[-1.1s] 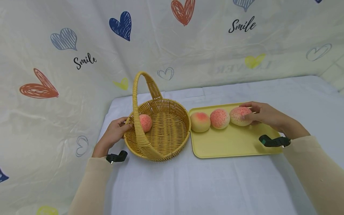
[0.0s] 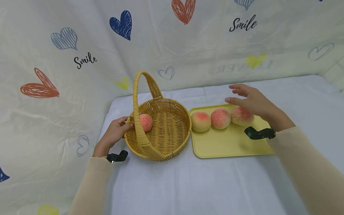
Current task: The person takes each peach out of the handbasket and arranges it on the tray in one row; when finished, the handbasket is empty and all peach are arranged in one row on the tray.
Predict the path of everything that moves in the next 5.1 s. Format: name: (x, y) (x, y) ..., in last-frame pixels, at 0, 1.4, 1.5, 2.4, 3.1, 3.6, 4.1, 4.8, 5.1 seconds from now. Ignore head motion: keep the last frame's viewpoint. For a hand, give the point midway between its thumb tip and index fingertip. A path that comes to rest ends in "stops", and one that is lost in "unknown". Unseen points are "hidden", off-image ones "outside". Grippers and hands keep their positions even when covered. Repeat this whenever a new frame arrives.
pink speckled peach: (145, 122) (145, 122) (145, 122) (144, 123) (148, 119) (159, 113) (177, 111) (214, 104) (233, 102)
right hand: (232, 93) (148, 111) (147, 113) (145, 122) (149, 118) (161, 111) (180, 108) (217, 100) (237, 98)

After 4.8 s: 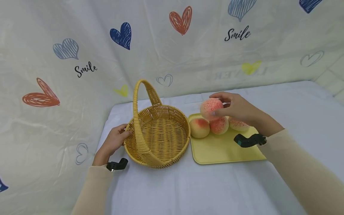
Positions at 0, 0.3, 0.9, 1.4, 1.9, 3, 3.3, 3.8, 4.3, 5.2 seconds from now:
pink speckled peach: (212, 109) (230, 108) (252, 108) (262, 110) (263, 115) (262, 118) stops
right hand: (215, 106) (234, 103) (257, 104) (267, 106) (269, 111) (267, 114) (267, 115) (268, 113) (269, 110) (266, 114)

